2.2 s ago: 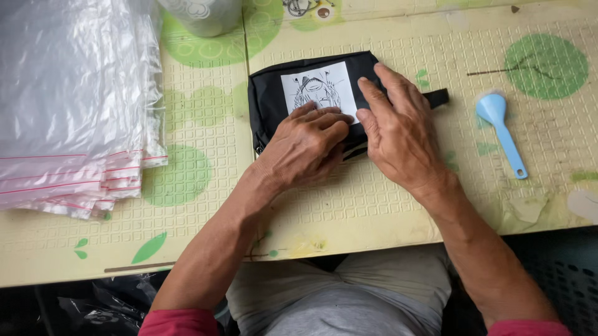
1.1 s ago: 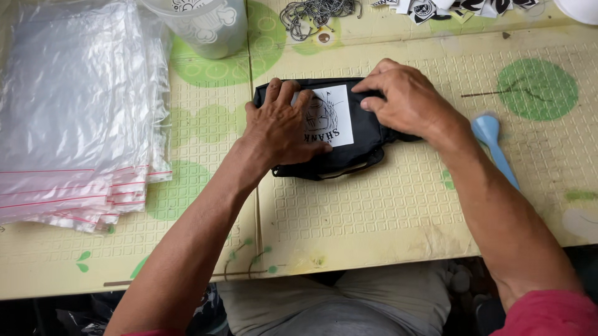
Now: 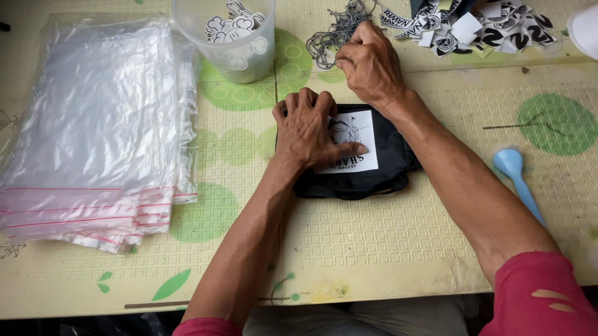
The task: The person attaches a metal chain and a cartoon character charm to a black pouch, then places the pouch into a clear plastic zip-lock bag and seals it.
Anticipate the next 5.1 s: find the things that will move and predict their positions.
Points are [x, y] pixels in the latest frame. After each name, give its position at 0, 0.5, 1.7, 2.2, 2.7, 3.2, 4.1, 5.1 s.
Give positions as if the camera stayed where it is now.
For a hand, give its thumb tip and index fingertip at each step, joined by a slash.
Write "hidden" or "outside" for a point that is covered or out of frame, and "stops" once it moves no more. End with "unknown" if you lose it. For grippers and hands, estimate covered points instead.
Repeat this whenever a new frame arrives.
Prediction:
metal ball chain: hidden hidden [379, 109] [385, 122] [384, 128] [384, 130] [367, 135] [363, 138]
left hand: [367, 152]/[328, 114] [365, 152]/[327, 115] [372, 122]/[377, 126] [380, 134]/[384, 141] [385, 143]/[383, 155] [367, 113]/[350, 111] [348, 103]/[334, 100] [352, 112]/[331, 96]
right hand: [338, 60]/[340, 57] [387, 2]/outside [387, 96]/[387, 101] [387, 97]/[386, 105] [381, 101]/[379, 109] [376, 110]/[390, 102] [363, 131]/[370, 123] [359, 132]/[370, 127]

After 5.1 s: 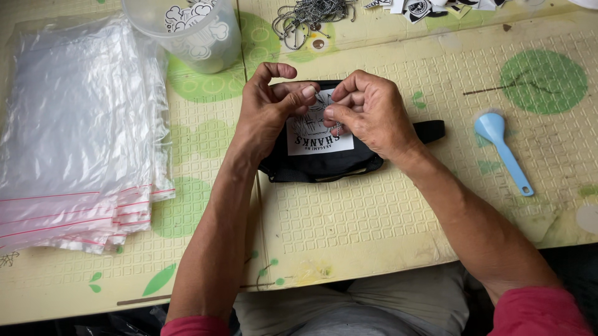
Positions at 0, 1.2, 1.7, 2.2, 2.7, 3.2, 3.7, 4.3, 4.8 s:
metal ball chain: [329, 116] [341, 95] [348, 104] [381, 127] [391, 153] [390, 161] [384, 160] [370, 162] [367, 160]
left hand: [311, 89]/[291, 75] [334, 90]/[319, 90] [351, 100]/[342, 98] [378, 123]/[375, 118] [372, 158]/[381, 151] [370, 174]/[365, 166] [366, 164]/[360, 153] [362, 164]/[358, 151] [361, 161]/[347, 139]
right hand: [324, 110]/[335, 103] [317, 107]/[338, 85] [354, 106]/[348, 100] [385, 124]/[382, 127] [395, 151]/[393, 155] [394, 160]/[393, 167] [387, 157]/[388, 161] [375, 160]/[378, 162] [370, 159]/[373, 161]

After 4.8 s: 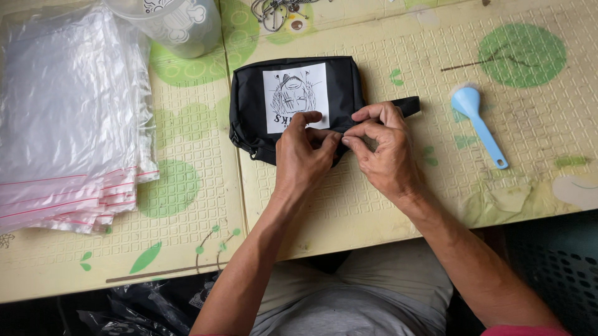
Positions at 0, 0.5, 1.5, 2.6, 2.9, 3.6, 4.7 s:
left hand: [335, 137]/[322, 117] [328, 137]/[323, 116] [330, 132]/[324, 120] [325, 126]/[325, 124] [323, 125]/[321, 121] [327, 128]/[323, 123] [328, 130]/[323, 125]
right hand: [344, 135]/[347, 137] [345, 133]/[347, 137] [339, 129]/[335, 134] [333, 132]/[332, 129] [335, 130]/[332, 131] [342, 128]/[339, 130] [336, 143]/[354, 132]

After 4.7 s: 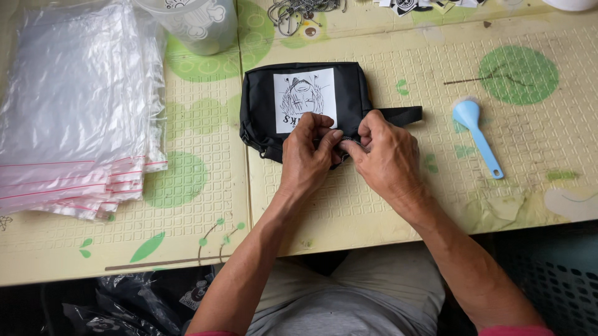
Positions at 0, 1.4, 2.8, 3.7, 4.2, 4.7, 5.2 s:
metal ball chain: [343, 140] [335, 131] [341, 131] [340, 132] [345, 125] [353, 118] [354, 113]
black-and-white cartoon charm: hidden hidden hidden outside [335, 111] [341, 113] [343, 115]
left hand: [338, 131]/[333, 126] [327, 121]/[327, 123] [185, 3]/outside outside [335, 114]/[331, 112] [344, 116]/[348, 114] [342, 120]/[345, 120]
right hand: [345, 144]/[363, 135] [343, 129]/[340, 132] [345, 131]/[345, 132] [344, 130]/[344, 132] [349, 127]/[347, 128] [358, 117]/[357, 119] [357, 114]/[356, 117]

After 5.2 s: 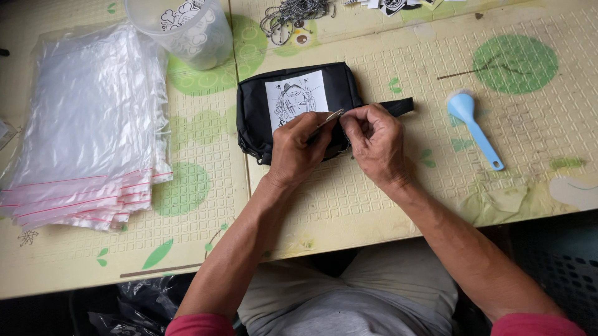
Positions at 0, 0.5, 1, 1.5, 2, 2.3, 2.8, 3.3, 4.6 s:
metal ball chain: [343, 116] [344, 118] [343, 119] [341, 119] [344, 129] [346, 137] [362, 137] [358, 136] [344, 122]
black-and-white cartoon charm: [331, 119] [333, 125] [330, 130] [335, 130] [338, 134] [339, 137] [341, 137] stops
left hand: [330, 123]/[332, 123] [332, 129]/[336, 125] [336, 121]/[334, 116] [334, 120]/[333, 112] [333, 124]/[334, 116] [332, 128]/[334, 125] [335, 137]/[339, 139] [335, 126]/[332, 122] [335, 126]/[329, 108]
right hand: [346, 117]/[345, 119] [346, 117]/[346, 119] [348, 119]/[346, 119] [350, 119]/[345, 117] [351, 136]/[357, 130] [349, 144]/[357, 130] [371, 139]/[359, 127] [365, 138]/[354, 126] [345, 125]/[347, 125]

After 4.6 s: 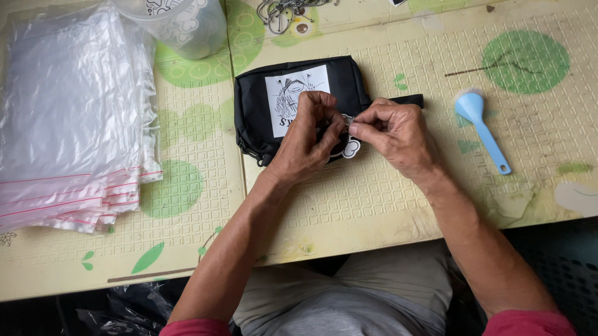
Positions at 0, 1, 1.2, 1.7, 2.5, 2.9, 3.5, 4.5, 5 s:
left hand: [339, 126]/[333, 106] [351, 135]/[340, 115] [352, 135]/[341, 115] [355, 135]/[347, 121] [346, 127]/[343, 118] [341, 130]/[347, 124] [349, 130]/[339, 114] [341, 126]/[328, 110] [337, 120]/[330, 110]
right hand: [350, 125]/[351, 125] [355, 121]/[356, 116] [362, 122]/[366, 111] [364, 125]/[361, 123] [361, 121]/[359, 123] [356, 124]/[356, 126] [353, 129]/[354, 123] [351, 128]/[350, 126] [359, 121]/[356, 120]

